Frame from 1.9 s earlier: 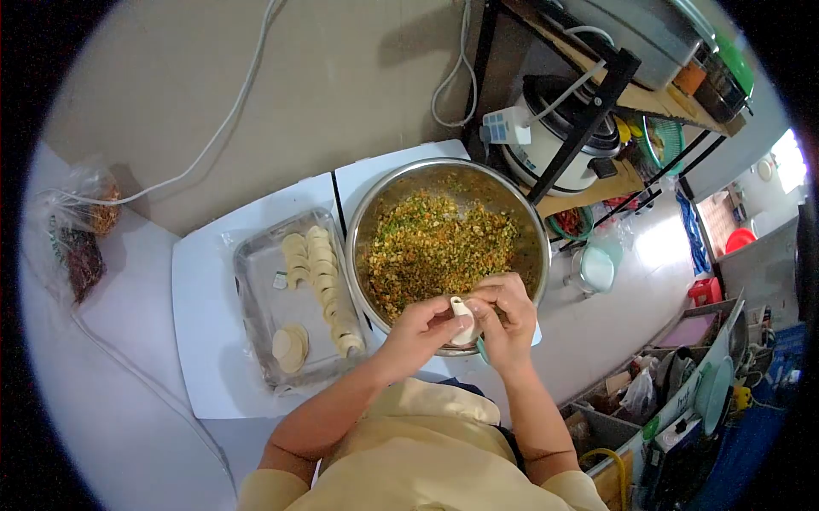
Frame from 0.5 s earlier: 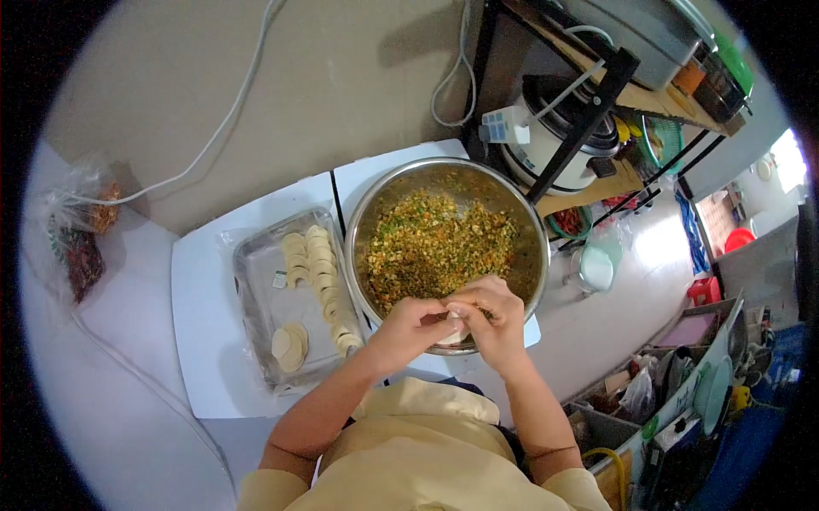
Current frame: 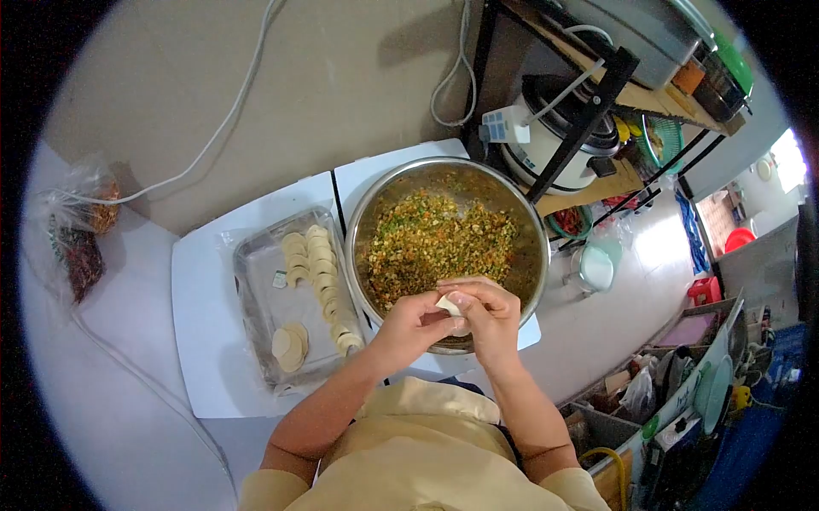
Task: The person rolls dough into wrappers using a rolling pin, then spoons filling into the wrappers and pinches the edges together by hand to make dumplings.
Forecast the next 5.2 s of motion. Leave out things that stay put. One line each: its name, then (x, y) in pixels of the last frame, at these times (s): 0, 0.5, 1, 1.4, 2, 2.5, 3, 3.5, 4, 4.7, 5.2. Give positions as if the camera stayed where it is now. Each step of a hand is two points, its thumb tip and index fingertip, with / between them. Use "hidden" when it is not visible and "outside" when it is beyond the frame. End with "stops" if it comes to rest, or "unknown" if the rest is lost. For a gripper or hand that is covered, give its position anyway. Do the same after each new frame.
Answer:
crescent dumpling: (450, 310) (444, 308) (442, 297) (440, 301) (433, 297) (416, 320) (352, 301) (299, 286) stops
mint green plastic spoon: (473, 332) (473, 332) (473, 332) (473, 332) (473, 332) (473, 332) (473, 332) (473, 332) (473, 332) (484, 311) (455, 318)
left hand: (461, 324)/(466, 309) (460, 320)/(464, 297) (447, 306)/(452, 291) (444, 311)/(451, 300) (436, 305)/(442, 296) (426, 322)/(428, 290) (359, 313)/(357, 286) (297, 291)/(287, 284) (271, 314)/(272, 307) (279, 336)/(272, 333) (276, 337)/(273, 336)
right hand: (454, 297)/(444, 289) (456, 294)/(443, 288) (484, 281)/(459, 287) (461, 299)/(463, 313) (463, 306)/(458, 325) (433, 312)/(424, 306) (381, 332)/(366, 301) (486, 319)/(485, 298) (531, 326)/(527, 312) (492, 331)/(491, 317) (474, 319)/(465, 315)

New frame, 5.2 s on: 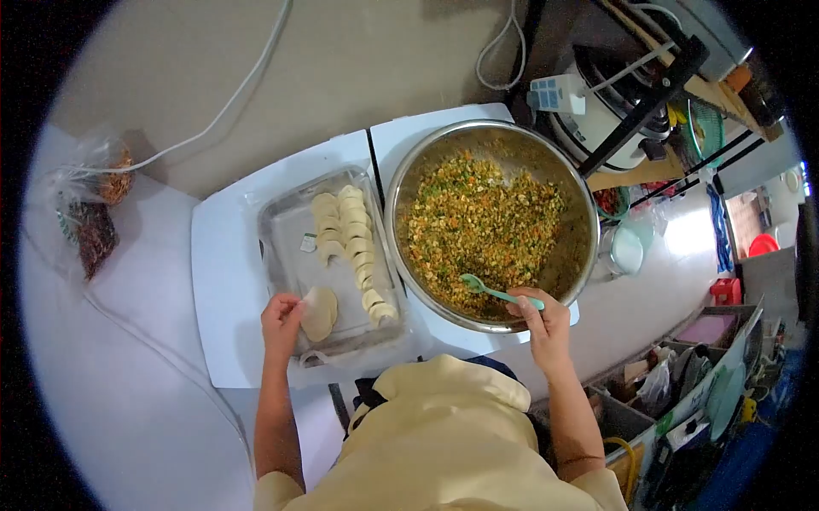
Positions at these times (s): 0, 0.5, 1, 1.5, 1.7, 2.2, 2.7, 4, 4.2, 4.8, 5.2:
dumpling wrapper: (315, 309) (362, 281) (386, 275) (425, 276) (460, 274) (471, 257) (475, 261) (487, 272) (498, 284) (500, 290) (502, 295)
mint green plastic spoon: (500, 294) (491, 292) (491, 287) (535, 276) (549, 276) (500, 297) (562, 276) (551, 317) stops
left hand: (303, 306)/(299, 305) (335, 274)/(344, 265) (364, 265)/(380, 257) (422, 265)/(432, 258) (450, 266)/(467, 259) (457, 244)/(480, 242) (469, 253)/(483, 243) (480, 256)/(501, 252) (493, 269)/(514, 261) (496, 274)/(517, 270) (515, 322)/(525, 278)
right hand: (524, 298)/(513, 292) (517, 293)/(503, 289) (524, 282)/(507, 284) (576, 278)/(555, 274) (590, 285)/(569, 277) (506, 346)/(506, 318) (587, 300)/(578, 287) (538, 314)/(540, 288) (547, 294)/(533, 270) (516, 318)/(516, 307) (516, 314)/(523, 303)

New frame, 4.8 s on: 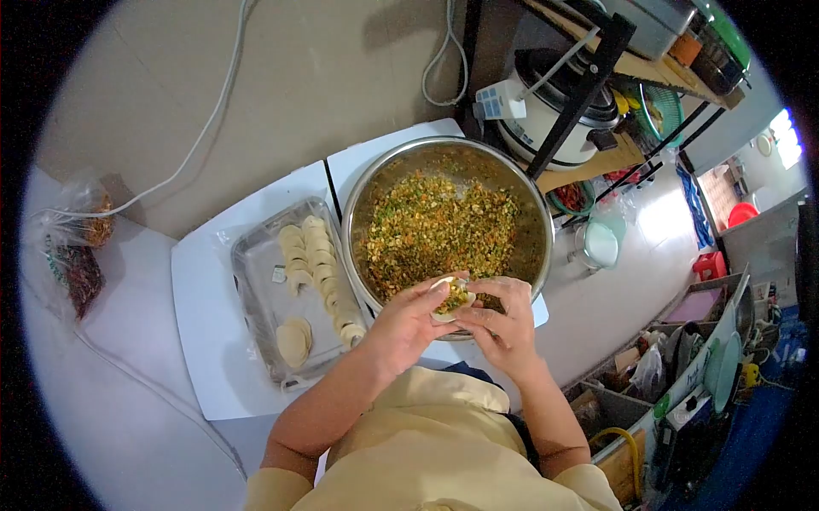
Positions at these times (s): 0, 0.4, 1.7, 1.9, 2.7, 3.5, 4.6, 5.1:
dumpling wrapper: (450, 298) (453, 303) (459, 299) (458, 300) (455, 300) (444, 297) (441, 276) (447, 287)
left hand: (442, 282)/(465, 276) (464, 326)/(471, 284) (461, 314)/(469, 280) (460, 311)/(470, 278) (454, 305)/(464, 282) (457, 304)/(446, 250) (444, 289)/(448, 261) (452, 301)/(457, 274)
right hand: (466, 323)/(464, 312) (465, 318)/(470, 307) (470, 307)/(477, 279) (468, 314)/(470, 288) (465, 299)/(477, 277) (456, 290)/(453, 275) (466, 292)/(470, 266) (473, 291)/(472, 282)

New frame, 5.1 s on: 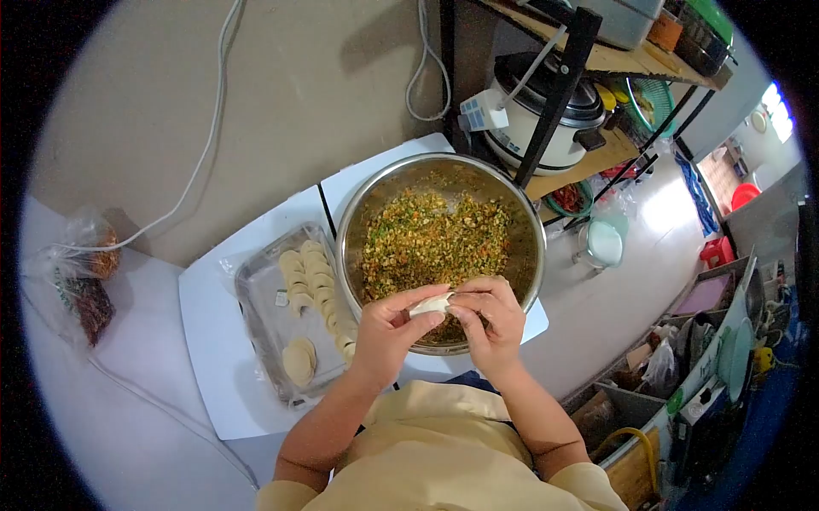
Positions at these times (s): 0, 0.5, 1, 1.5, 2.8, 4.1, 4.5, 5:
left hand: (437, 319)/(442, 292) (439, 321)/(440, 298) (446, 321)/(439, 300) (445, 322)/(438, 301) (425, 312)/(428, 297) (434, 324)/(432, 289) (444, 321)/(448, 305) (446, 328)/(449, 320)
right hand: (457, 307)/(455, 299) (460, 302)/(455, 295) (456, 304)/(453, 291) (454, 306)/(450, 295) (456, 295)/(453, 304) (434, 322)/(429, 299) (446, 310)/(450, 301) (443, 323)/(440, 312)

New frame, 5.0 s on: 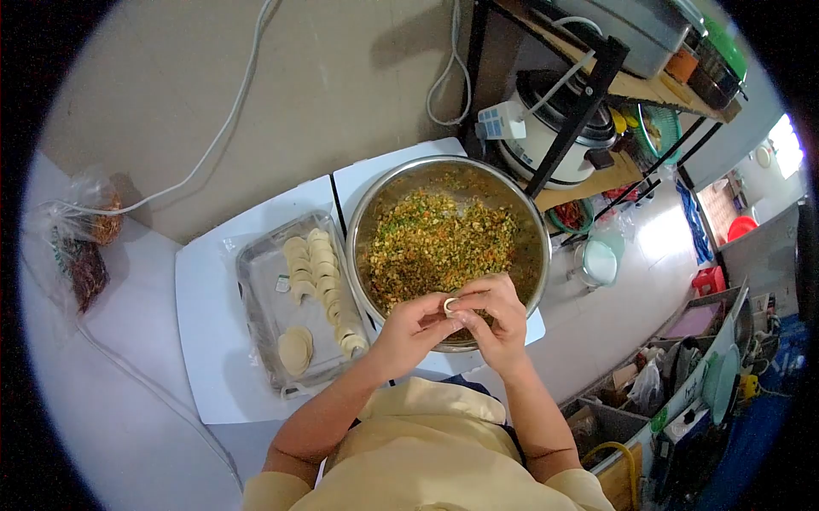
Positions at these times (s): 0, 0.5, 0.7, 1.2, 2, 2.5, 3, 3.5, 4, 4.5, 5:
dumpling wrapper: (453, 309) (455, 315) (453, 315) (455, 322) (450, 325) (445, 310) (441, 306) (428, 304) (395, 329) (359, 343) (305, 305)
left hand: (457, 323)/(460, 315) (463, 324)/(467, 313) (459, 318)/(463, 311) (459, 323)/(463, 319) (452, 324)/(458, 321) (450, 326)/(456, 313) (442, 312)/(449, 297) (423, 314)/(432, 305) (384, 344)/(391, 325) (353, 353)/(358, 325) (296, 312)/(292, 302)
right hand: (457, 316)/(455, 305) (462, 303)/(459, 299) (461, 302)/(458, 300) (459, 302)/(457, 296) (453, 306)/(451, 304) (445, 299)/(436, 292) (459, 292)/(442, 286) (447, 310)/(452, 328) (412, 339)/(418, 347) (360, 351)/(348, 335) (403, 356)/(397, 327)

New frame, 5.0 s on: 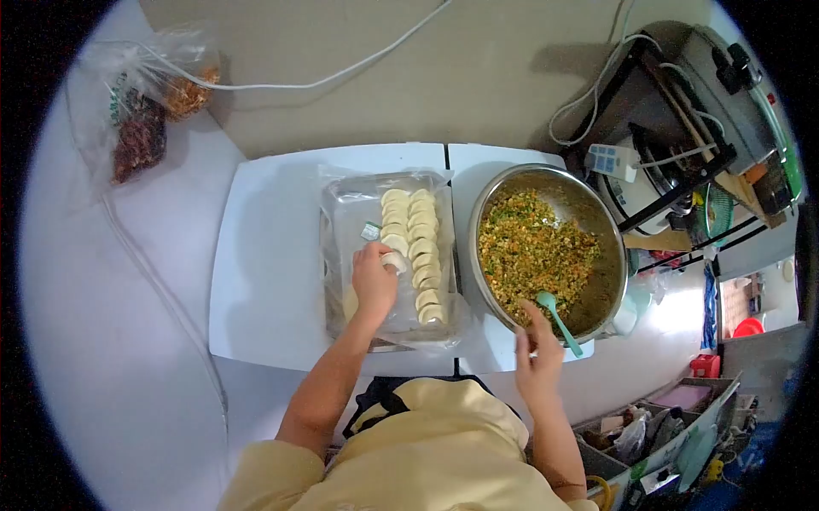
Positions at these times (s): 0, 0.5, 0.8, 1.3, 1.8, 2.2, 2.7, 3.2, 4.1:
round dough wrapper: hidden hidden (368, 300) (368, 300) (370, 300) (418, 289) (443, 285) (478, 279) (529, 263)
mint green plastic spoon: (561, 323) (561, 323) (561, 323) (565, 320) (581, 313) (550, 282) (545, 287) (567, 282) (555, 303)
left hand: (388, 264)/(388, 253) (385, 261)/(381, 248) (367, 288)/(363, 277) (366, 304)/(356, 287) (362, 294)/(358, 288) (397, 275)/(409, 271) (433, 274)/(442, 266) (468, 264)/(483, 260) (520, 247)/(537, 248)
right hand: (516, 335)/(523, 306) (604, 345)/(607, 326) (600, 353)/(604, 332) (568, 351)/(569, 332) (585, 330)/(585, 321) (563, 291)/(553, 289) (564, 288)/(550, 288) (595, 286)/(579, 285) (551, 350)/(556, 328)

